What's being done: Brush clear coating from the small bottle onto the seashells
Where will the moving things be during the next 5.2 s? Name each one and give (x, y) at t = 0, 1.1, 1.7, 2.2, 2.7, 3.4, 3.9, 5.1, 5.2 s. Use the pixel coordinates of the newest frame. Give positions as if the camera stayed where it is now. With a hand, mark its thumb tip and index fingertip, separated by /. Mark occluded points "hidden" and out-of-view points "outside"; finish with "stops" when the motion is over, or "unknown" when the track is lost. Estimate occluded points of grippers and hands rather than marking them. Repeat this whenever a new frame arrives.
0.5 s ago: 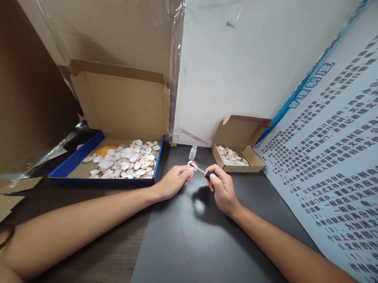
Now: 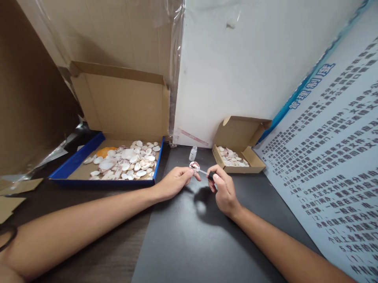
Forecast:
black-capped applicator brush: (208, 175) (209, 168) (208, 167) (205, 171) (202, 171) (194, 173) (194, 174) (207, 176) (208, 164)
red-patterned seashell: (194, 167) (194, 163) (194, 166) (161, 153) hidden hidden hidden hidden hidden
white seashell: hidden hidden hidden hidden hidden hidden (147, 159) (184, 175) (185, 177)
left hand: (195, 169)/(199, 182) (197, 165)/(189, 169) (195, 167)/(189, 171) (163, 150)/(158, 155) (143, 152)/(140, 156) (139, 168)/(144, 174) (146, 164)/(145, 167) (191, 175)/(185, 181) (192, 176)/(185, 183)
right hand: (213, 173)/(208, 178) (210, 175)/(210, 177) (210, 174)/(209, 173) (203, 179)/(205, 175) (200, 178)/(200, 174) (197, 181)/(195, 179) (197, 182)/(195, 179) (212, 176)/(205, 175) (212, 164)/(206, 162)

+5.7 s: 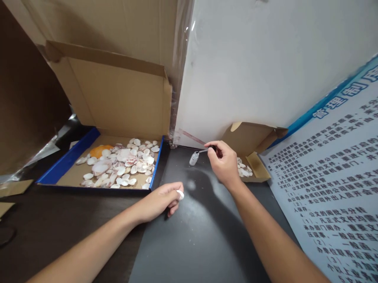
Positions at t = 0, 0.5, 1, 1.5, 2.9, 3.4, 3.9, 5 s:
black-capped applicator brush: (207, 149) (205, 150) (206, 149) (211, 151) (201, 202) (200, 204) (203, 199) (203, 202)
left hand: (184, 194)/(176, 199) (185, 196)/(177, 201) (182, 197)/(176, 201) (184, 197)/(177, 201) (189, 194)/(182, 194) (188, 194)/(180, 195) (187, 196)/(181, 196) (189, 197)/(184, 199)
right hand: (210, 149)/(204, 149) (204, 151)/(199, 150) (206, 150)/(201, 149) (213, 152)/(208, 151) (204, 212)/(200, 204) (203, 210)/(199, 206) (206, 205)/(204, 203) (205, 209)/(205, 206)

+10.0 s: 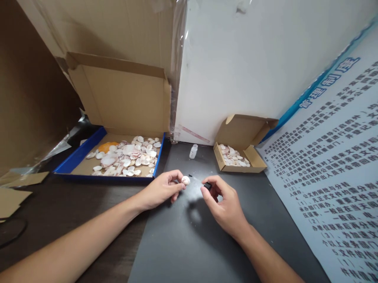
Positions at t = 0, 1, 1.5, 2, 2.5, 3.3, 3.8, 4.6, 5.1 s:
black-capped applicator brush: (203, 183) (201, 187) (201, 186) (201, 189) (200, 192) (201, 190) stops
right hand: (203, 189)/(202, 185) (201, 193)/(199, 191) (201, 191)/(200, 188) (200, 193)/(200, 193) (199, 195)/(199, 196) (199, 194)/(199, 194) (201, 192)/(202, 194) stops

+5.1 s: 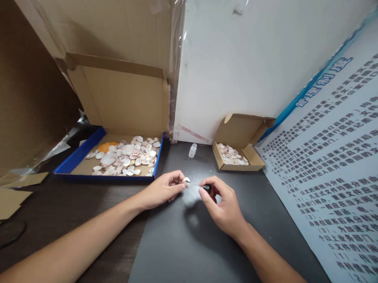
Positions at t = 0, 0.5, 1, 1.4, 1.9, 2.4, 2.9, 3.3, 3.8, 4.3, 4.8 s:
black-capped applicator brush: (201, 186) (200, 185) (196, 186) (187, 183) (188, 184) (190, 187) (191, 185) (192, 183) (193, 181) (190, 186) (194, 185)
white seashell: (186, 181) (184, 177) (184, 173) stops
left hand: (190, 185)/(184, 187) (192, 184)/(185, 182) (188, 180)/(184, 178) (185, 172)/(180, 173) stops
right hand: (201, 190)/(200, 189) (200, 189)/(199, 188) (195, 188)/(192, 191) (184, 188)/(183, 193) (185, 190)/(183, 194) (185, 190)/(184, 197) (186, 189)/(186, 196) (188, 186)/(188, 194) (189, 187)/(186, 187) (186, 190)/(180, 185) (188, 188)/(181, 183)

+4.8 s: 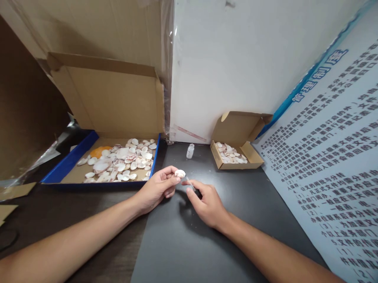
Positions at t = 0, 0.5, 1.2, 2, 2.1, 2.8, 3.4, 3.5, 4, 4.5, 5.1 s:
right hand: (187, 191)/(180, 186) (187, 190)/(182, 182) (186, 192)/(182, 185) (188, 187)/(185, 182) (188, 186)/(185, 182) (193, 183)/(186, 179) (191, 187)/(186, 186) (188, 196)/(182, 193) (191, 195)/(190, 190) (192, 191)/(188, 190) (194, 190)/(189, 190)

